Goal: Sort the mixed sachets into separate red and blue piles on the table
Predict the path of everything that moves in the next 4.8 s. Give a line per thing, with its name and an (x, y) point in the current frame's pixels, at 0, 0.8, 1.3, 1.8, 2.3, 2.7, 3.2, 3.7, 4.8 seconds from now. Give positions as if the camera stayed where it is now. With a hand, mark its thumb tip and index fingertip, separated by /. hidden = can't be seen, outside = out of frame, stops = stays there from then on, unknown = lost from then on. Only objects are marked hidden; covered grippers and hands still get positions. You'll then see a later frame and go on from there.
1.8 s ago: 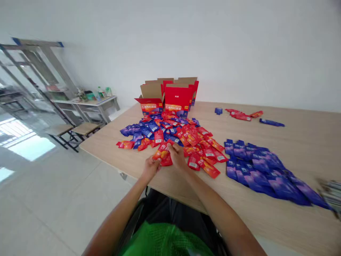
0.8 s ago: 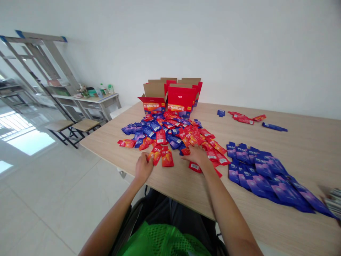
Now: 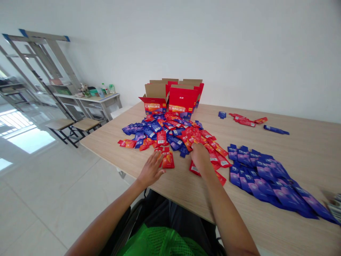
red sachet: (146, 144) (144, 150) (148, 150) hidden hidden hidden (146, 157) stops
red sachet: hidden hidden hidden (195, 139) (174, 155) (173, 161) stops
red sachet: hidden hidden hidden hidden hidden hidden (192, 146) (177, 148) (178, 166)
left hand: (165, 172)/(164, 154) (145, 149)/(142, 145) (152, 154)/(149, 145) (164, 177)/(167, 160) (163, 175)/(165, 161) (160, 173)/(164, 162) (172, 182)/(176, 166) (169, 172)/(172, 164) (173, 177)/(177, 167)
right hand: (195, 150)/(192, 149) (169, 148)/(168, 144) (192, 145)/(197, 137) (189, 143)/(199, 134) (170, 157)/(178, 146) (169, 162)/(173, 161) (187, 150)/(192, 140) (175, 154)/(183, 143) (200, 162)/(196, 156)

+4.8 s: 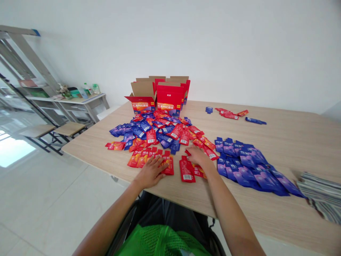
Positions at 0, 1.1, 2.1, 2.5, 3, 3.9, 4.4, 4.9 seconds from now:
red sachet: (187, 170) (186, 170) (176, 164) stops
red sachet: hidden hidden hidden hidden (192, 151) (190, 151) (188, 150) (186, 148)
left hand: (164, 175)/(168, 165) (186, 185)/(192, 181) (177, 177)/(178, 168) (174, 175)/(176, 167) (171, 176)/(176, 167) (171, 177)/(174, 177) stops
right hand: (190, 157)/(186, 151) (175, 159)/(179, 156) (174, 152)/(172, 150) (175, 149)/(176, 150) (191, 155)/(191, 151) (189, 157)/(189, 150) (189, 156)/(188, 148) (185, 154)/(185, 147)

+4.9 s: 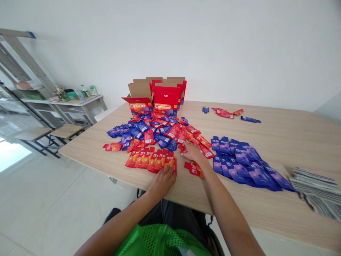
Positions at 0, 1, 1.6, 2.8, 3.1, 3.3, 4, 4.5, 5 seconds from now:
red sachet: (183, 148) (184, 147) (169, 159) (180, 164) (179, 167) stops
red sachet: (194, 169) (194, 169) (194, 169) (194, 169) (194, 169) (194, 169) (199, 168) (173, 162) (167, 162)
left hand: (171, 177)/(172, 177) (179, 179)/(173, 176) (167, 165)/(163, 162) (174, 174)/(176, 166) (175, 177)/(179, 168) (177, 178)/(181, 168) (178, 178)/(181, 166) (174, 178)/(167, 166) (169, 166)/(167, 167)
right hand: (183, 154)/(183, 147) (179, 142)/(182, 134) (165, 151)/(169, 149) (173, 152)/(176, 152) (175, 155)/(176, 155) (176, 154)/(176, 153) (188, 168)/(190, 165) (170, 152)/(175, 155) (166, 144)/(172, 153)

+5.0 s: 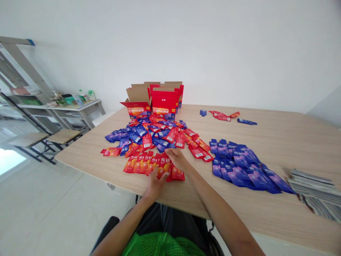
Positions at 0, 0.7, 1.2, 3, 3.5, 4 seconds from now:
red sachet: (166, 167) (165, 167) (179, 166) (184, 172) stops
red sachet: (197, 151) (197, 151) hidden (195, 149) (169, 158) (170, 163)
left hand: (168, 171)/(166, 172) (167, 171)/(164, 170) (167, 173)/(165, 168) (189, 202)/(185, 175) (174, 170)/(171, 169) unknown
right hand: (165, 148)/(171, 157) (169, 148)/(170, 156) (183, 153)/(186, 158) (198, 151)/(196, 149) (177, 159)/(175, 161) (175, 161)/(176, 164)

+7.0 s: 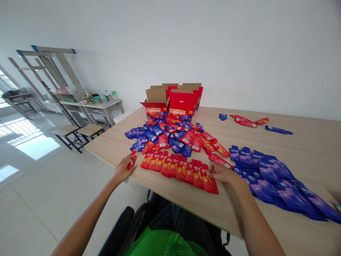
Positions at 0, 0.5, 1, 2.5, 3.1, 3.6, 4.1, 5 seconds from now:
red sachet: (132, 159) (141, 160) stops
red sachet: hidden hidden hidden hidden hidden (208, 145) (208, 145) (209, 137)
left hand: (135, 165)/(131, 166) (142, 164)/(142, 155) (139, 156)/(142, 151) (134, 148)/(137, 149) (141, 167)/(141, 155) (141, 168)/(145, 157) (140, 166)/(140, 151) (136, 164)/(132, 152)
right hand: (209, 175)/(211, 171) (209, 175)/(210, 171) (208, 175)/(210, 171) (208, 175)/(210, 171) (208, 172)/(210, 172) (210, 166)/(210, 163) (217, 141)/(212, 138) (205, 140)/(200, 136)

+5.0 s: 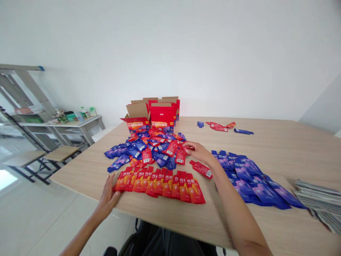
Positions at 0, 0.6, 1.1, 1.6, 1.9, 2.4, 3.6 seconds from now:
red sachet: (189, 148) (144, 183) (153, 185) (152, 188) (151, 187) stops
left hand: (118, 190)/(113, 175) (138, 186)/(142, 178) (153, 189)/(151, 185) (149, 193)/(149, 199) (150, 199)/(152, 200) (149, 195)/(151, 203) (152, 202)/(150, 204)
right hand: (186, 151)/(181, 148) (142, 192)/(138, 190) (151, 178)/(156, 181) (147, 187)/(159, 188) (151, 176)/(155, 178) (149, 178)/(153, 175) (143, 195)/(148, 187)

